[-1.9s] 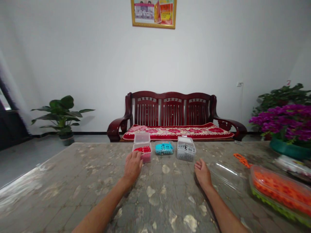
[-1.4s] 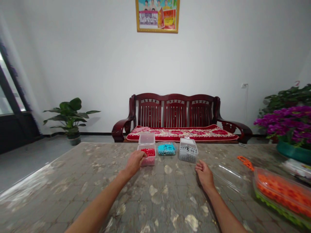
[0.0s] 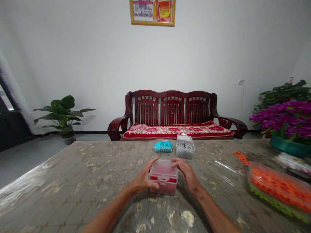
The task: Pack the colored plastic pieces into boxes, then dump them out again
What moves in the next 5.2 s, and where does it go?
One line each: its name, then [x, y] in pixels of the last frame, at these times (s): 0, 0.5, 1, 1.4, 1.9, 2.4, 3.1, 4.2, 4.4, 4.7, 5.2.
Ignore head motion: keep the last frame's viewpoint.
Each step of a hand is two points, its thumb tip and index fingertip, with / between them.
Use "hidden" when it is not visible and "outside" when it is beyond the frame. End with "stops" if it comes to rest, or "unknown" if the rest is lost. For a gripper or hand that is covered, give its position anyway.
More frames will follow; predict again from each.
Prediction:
clear box of red pieces: [164, 177] [164, 180] [164, 178] [164, 178] [165, 177] [163, 164] [204, 161] [224, 154] stops
clear tray of blue pieces: [163, 146] [163, 146] [163, 146] [163, 146] [163, 146] [163, 146] [163, 146] [165, 148] [164, 157] [166, 166] [166, 165]
clear plastic lid: [226, 174] [226, 174] [226, 174] [226, 174] [218, 173] [192, 186] [192, 190] [192, 188] [191, 189] [195, 192] [187, 171]
left hand: [160, 189]/[157, 158] [165, 187]/[166, 164] [164, 188]/[166, 166] [161, 195]/[164, 164] [161, 187]/[162, 166] [161, 170]/[159, 153] [205, 167]/[197, 150] [157, 152]/[160, 152] [155, 164]/[157, 164] [159, 176]/[163, 164] [160, 173]/[165, 164]
right hand: [178, 163]/[172, 169] [168, 178]/[164, 169] [163, 186]/[161, 168] [171, 196]/[168, 164] [208, 179]/[202, 174] [188, 180]/[184, 175] [188, 183]/[184, 181] [198, 182]/[194, 178] [199, 183]/[197, 180] [198, 180]/[197, 180] [189, 160]/[188, 157]

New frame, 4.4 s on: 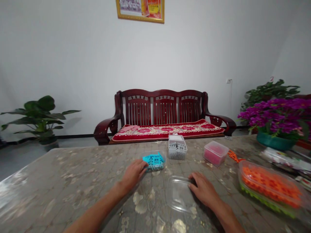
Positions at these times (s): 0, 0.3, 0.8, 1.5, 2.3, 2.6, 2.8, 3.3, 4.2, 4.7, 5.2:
clear tray of blue pieces: [154, 161] [155, 171] [156, 171] [158, 169] [155, 171] [154, 172] [154, 171] [153, 170] [153, 172] [151, 172] [152, 174]
clear plastic lid: [183, 194] [187, 197] [178, 176] [169, 165] [154, 166] [153, 168] [153, 168] [152, 166] [151, 169] [149, 169] [151, 173]
left hand: [145, 168]/[147, 169] [149, 183]/[153, 169] [150, 179]/[156, 168] [160, 178]/[162, 164] [152, 168]/[152, 157] [152, 169]/[152, 159] [152, 169]/[152, 160] [151, 169]/[151, 160] [151, 168]/[151, 158] [143, 159]/[148, 154] [140, 164]/[145, 161]
right hand: [191, 185]/[189, 182] [190, 183]/[190, 182] [181, 162]/[180, 159] [172, 157]/[172, 156] [157, 156]/[155, 154] [158, 161]/[159, 154] [157, 165]/[158, 157] [157, 164]/[157, 157] [159, 164]/[158, 159] [159, 164]/[157, 158] [166, 163]/[165, 159]

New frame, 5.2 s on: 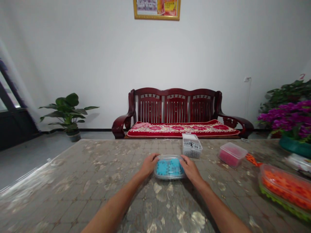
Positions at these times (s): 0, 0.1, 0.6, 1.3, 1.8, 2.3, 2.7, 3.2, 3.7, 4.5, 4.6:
clear plastic lid: [170, 166] [170, 166] [170, 163] [170, 164] [170, 164] [172, 164] [171, 164] [171, 162] [172, 162] [172, 150] [172, 154]
left hand: [157, 158]/[160, 156] [158, 158]/[160, 155] [158, 155]/[161, 152] [159, 154]/[162, 152] [159, 156]/[163, 154] [172, 169]/[170, 157] [170, 171]/[171, 159] [171, 166]/[171, 158] [167, 176]/[170, 162] [164, 144]/[163, 143] [163, 148]/[162, 146]
right hand: [181, 160]/[179, 156] [181, 159]/[180, 155] [182, 158]/[180, 151] [183, 158]/[179, 154] [182, 159]/[177, 155] [181, 159]/[176, 155] [180, 153]/[176, 151] [177, 165]/[174, 162] [177, 171]/[176, 170] [184, 148]/[186, 140] [183, 153]/[184, 144]

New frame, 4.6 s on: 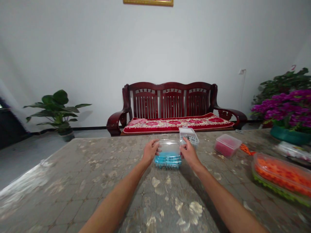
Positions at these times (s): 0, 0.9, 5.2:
clear plastic lid: [169, 148] [168, 154] [161, 150]
left hand: [160, 143]/[159, 141] [156, 155]/[160, 155] [150, 147]/[151, 148]
right hand: [180, 147]/[181, 138] [183, 157]/[180, 154] [178, 153]/[174, 152]

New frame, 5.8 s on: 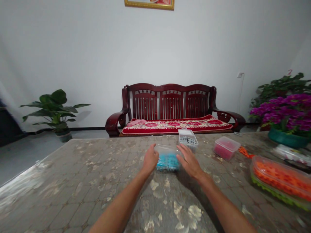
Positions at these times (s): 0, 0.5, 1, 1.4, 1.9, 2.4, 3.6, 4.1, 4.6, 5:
clear tray of blue pieces: [167, 162] [170, 163] [169, 162] [169, 162] [170, 163] [164, 154] [159, 145] stops
clear plastic lid: [167, 155] [170, 158] [169, 159] [169, 159] [170, 159] [164, 151] [158, 142] stops
clear box of gray pieces: [188, 142] [188, 142] [188, 142] [188, 142] [188, 142] [188, 142] [186, 151] [183, 169] [186, 176] [183, 172]
left hand: [157, 153]/[157, 145] [166, 157]/[168, 150] [168, 159]/[168, 152] [167, 159]/[168, 154] [166, 158]/[167, 154] [163, 161]/[167, 154] [167, 160]/[170, 154] [174, 148]/[178, 153] unknown
right hand: [178, 155]/[176, 147] [172, 157]/[171, 149] [170, 160]/[170, 150] [170, 160]/[169, 152] [174, 151]/[170, 148] [195, 152]/[193, 147] [192, 155]/[188, 155] [199, 154]/[188, 152] [202, 149]/[191, 143] [199, 140]/[186, 143]

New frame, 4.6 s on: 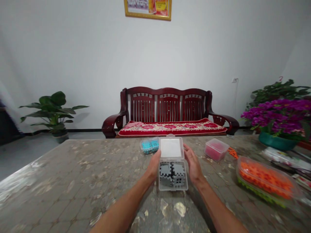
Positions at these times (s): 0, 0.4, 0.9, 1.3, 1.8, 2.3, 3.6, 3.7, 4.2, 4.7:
clear box of gray pieces: [173, 175] [170, 171] [169, 171] [170, 169] [171, 169] [172, 163] [187, 143] stops
right hand: [189, 149]/[181, 144] [186, 141]/[176, 144] [171, 178]/[167, 156] [173, 177]/[167, 156] [173, 180]/[169, 155] [175, 169]/[171, 154] [198, 151]/[196, 137] [208, 152]/[208, 140] [268, 189]/[255, 160] [259, 180]/[254, 163]

